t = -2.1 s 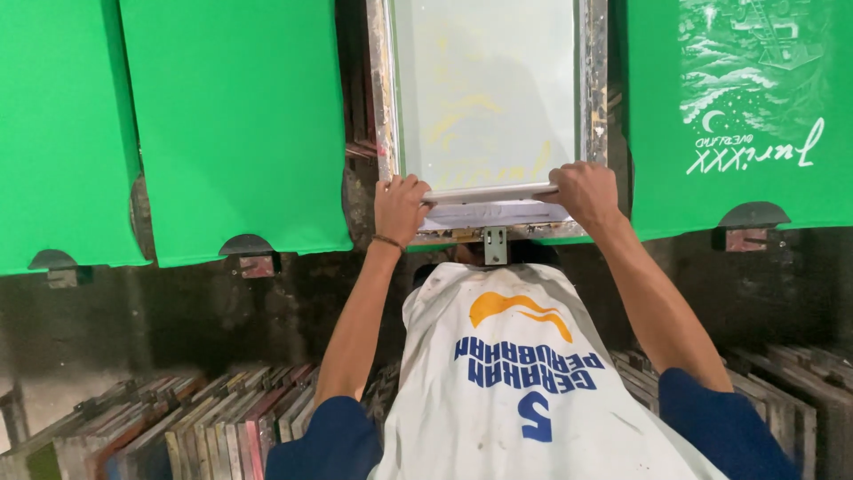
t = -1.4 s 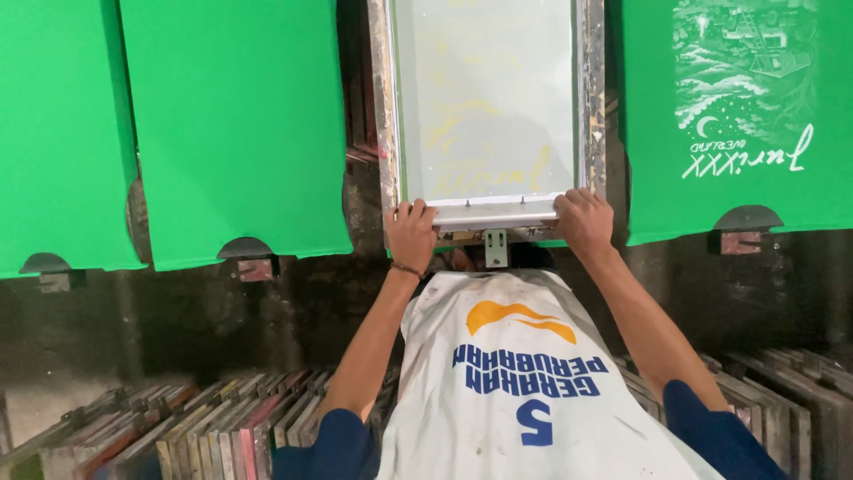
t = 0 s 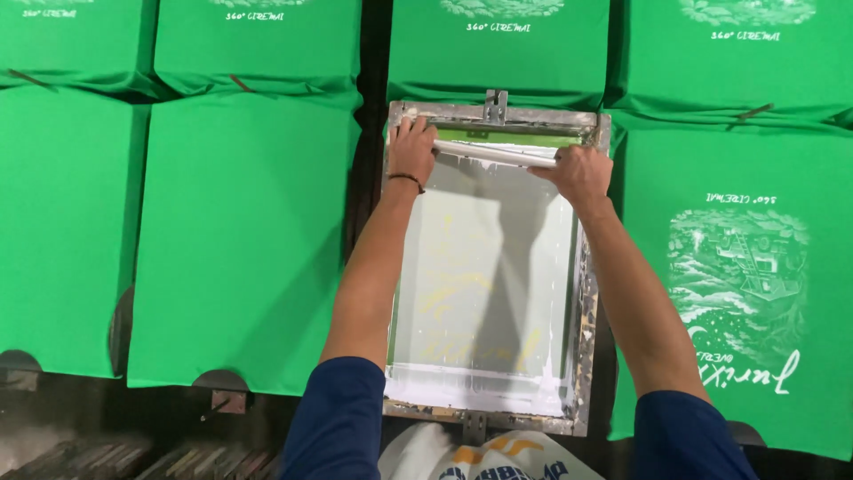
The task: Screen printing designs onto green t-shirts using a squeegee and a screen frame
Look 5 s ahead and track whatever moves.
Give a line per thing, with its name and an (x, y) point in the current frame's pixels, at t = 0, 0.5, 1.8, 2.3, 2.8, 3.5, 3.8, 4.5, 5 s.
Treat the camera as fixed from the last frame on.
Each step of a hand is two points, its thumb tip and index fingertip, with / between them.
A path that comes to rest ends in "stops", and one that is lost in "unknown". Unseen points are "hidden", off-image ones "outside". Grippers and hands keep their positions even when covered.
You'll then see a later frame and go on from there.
metal squeegee: (494, 155) (496, 271) (495, 225) (493, 177) (481, 291) (481, 423) (488, 389) (494, 156) (485, 187)
left hand: (429, 146)/(429, 134) (432, 259)/(431, 255) (426, 229)/(424, 219) (421, 184)/(421, 172) (413, 297)/(414, 288) (404, 423)/(411, 425) (420, 388)/(419, 382) (425, 156)/(424, 147) (417, 197)/(416, 182)
right hand: (533, 173)/(559, 164) (535, 293)/(559, 284) (546, 237)/(565, 228) (533, 190)/(558, 175) (519, 302)/(546, 290) (540, 424)/(544, 424) (540, 404)/(559, 398) (542, 170)/(562, 155) (523, 201)/(549, 187)

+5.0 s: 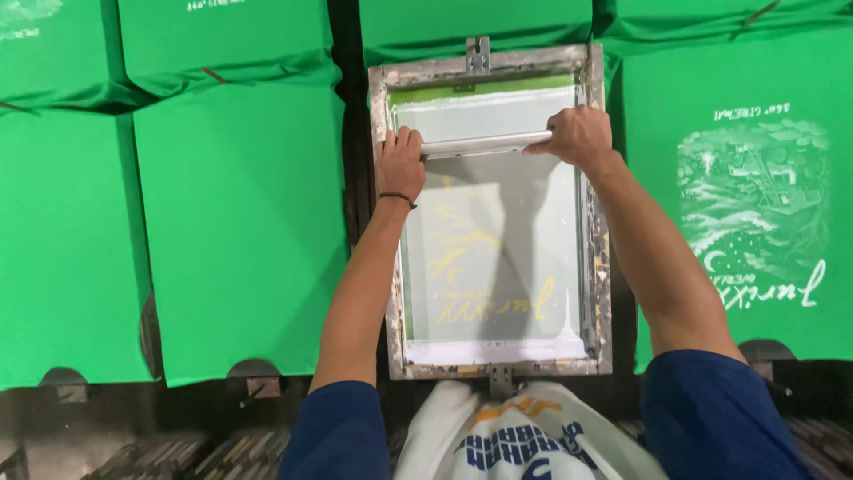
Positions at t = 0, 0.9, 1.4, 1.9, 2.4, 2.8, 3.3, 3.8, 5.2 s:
metal squeegee: (485, 144) (494, 341) (502, 354) (478, 122) (469, 90) (467, 142) (472, 246) (481, 343) (474, 386)
metal screen printing frame: (492, 213) (492, 213) (492, 213) (492, 213) (492, 213) (492, 213) (492, 213) (492, 213) (471, 202)
left hand: (417, 163)/(415, 148) (420, 353)/(425, 348) (432, 360)/(434, 359) (403, 127)/(399, 124) (396, 104)/(389, 86) (394, 149)/(393, 143) (391, 255)/(398, 252) (396, 348)/(407, 346) (366, 290)/(345, 277)
right hand: (526, 153)/(551, 136) (536, 338)/(557, 332) (557, 359)/(571, 351) (533, 127)/(553, 113) (511, 101)/(541, 84) (506, 150)/(542, 138) (511, 255)/(547, 242) (522, 347)/(550, 331) (579, 295)/(593, 282)

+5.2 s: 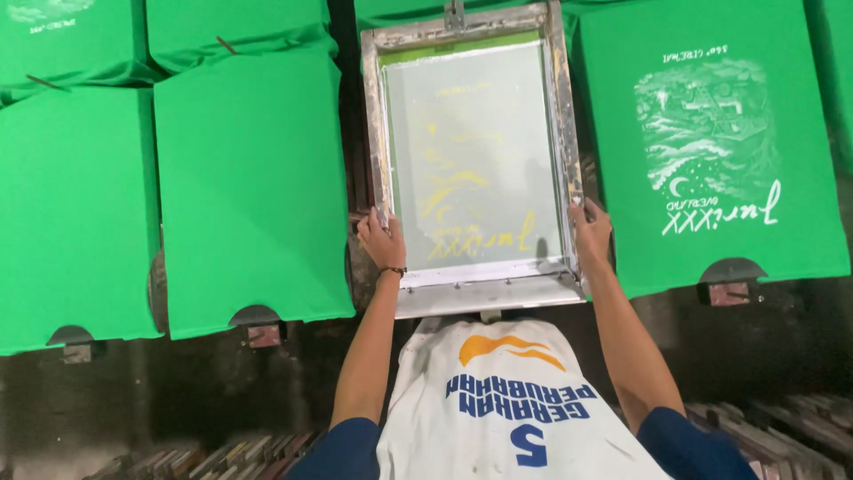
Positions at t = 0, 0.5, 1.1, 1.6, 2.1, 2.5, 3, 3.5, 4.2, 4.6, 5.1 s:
metal squeegee: (488, 295) (491, 295) (495, 302) (479, 288) (479, 289) (480, 284) (482, 285) (481, 276) (485, 270) (480, 279) (488, 245)
left hand: (391, 215)/(373, 208) (389, 208)/(377, 204) (385, 209)/(374, 208) (363, 196)/(354, 196) (366, 196)/(357, 198) (372, 195)/(361, 200) (375, 195)/(365, 198) (376, 188)/(366, 189) (391, 188)/(362, 174) (443, 258)/(432, 250) (435, 260)/(428, 248)
right hand: (570, 204)/(582, 198) (568, 198)/(581, 194) (573, 198)/(588, 189) (558, 188)/(574, 180) (558, 187)/(575, 180) (556, 186)/(575, 180) (558, 185)/(577, 179) (555, 179)/(577, 171) (552, 190)/(583, 161) (542, 294)/(533, 264) (533, 246)/(546, 237)

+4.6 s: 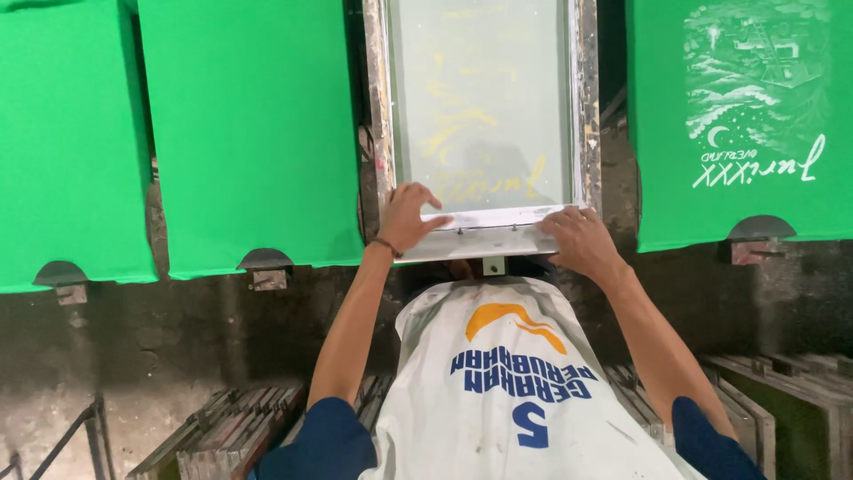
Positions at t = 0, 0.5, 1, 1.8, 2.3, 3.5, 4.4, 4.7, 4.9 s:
metal squeegee: (486, 241) (497, 205) (495, 209) (496, 215) (495, 201) outside (487, 107) (496, 160) (500, 172)
left hand: (451, 219)/(439, 209) (440, 219)/(433, 206) (437, 221)/(429, 213) (429, 230)/(429, 215) (431, 205)/(427, 202) outside (424, 115)/(416, 107) (435, 167)/(428, 159) (438, 177)/(432, 171)
right hand: (550, 260)/(544, 229) (546, 210)/(560, 201) (544, 211)/(558, 204) (563, 210)/(561, 210) (551, 198)/(559, 193) outside (529, 108)/(555, 96) (560, 148)/(560, 148) (564, 174)/(560, 166)

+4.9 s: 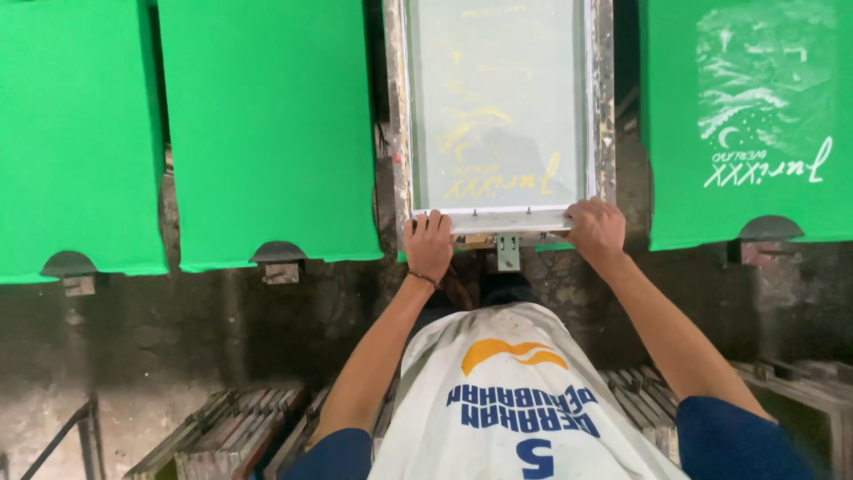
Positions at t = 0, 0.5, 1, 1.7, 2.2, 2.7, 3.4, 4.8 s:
metal squeegee: (508, 221) (508, 32) outside (492, 51) (499, 158) (507, 169) outside (500, 134)
left hand: (448, 229)/(443, 223) (442, 44)/(435, 40) outside (429, 68)/(421, 56) (435, 163)/(430, 163) (444, 180)/(436, 171) outside (437, 145)/(427, 133)
right hand: (570, 225)/(566, 218) (560, 30)/(577, 20) outside (530, 53)/(556, 38) (550, 161)/(567, 152) (562, 169)/(577, 161) outside (544, 143)/(565, 128)

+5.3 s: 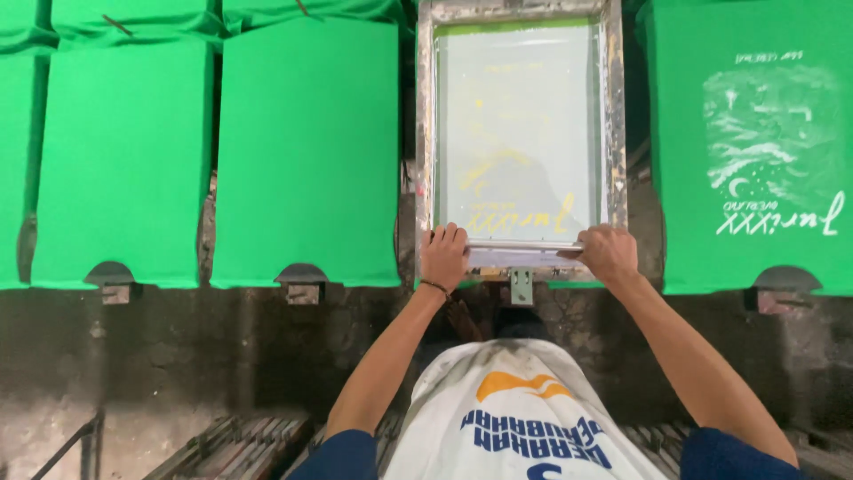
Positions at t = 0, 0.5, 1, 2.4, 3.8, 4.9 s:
metal squeegee: (524, 247) (526, 40) outside (516, 218) (508, 285) (506, 265)
metal screen printing frame: (521, 140) (521, 140) (521, 140) (521, 140) (503, 145) (502, 125)
left hand: (466, 249)/(459, 240) (468, 43)/(460, 41) outside (456, 226)/(449, 217) (406, 209)/(392, 199) (389, 162)/(383, 164)
right hand: (581, 251)/(586, 245) (571, 41)/(586, 32) outside (556, 227)/(579, 216) (599, 213)/(623, 207) (608, 174)/(625, 172)

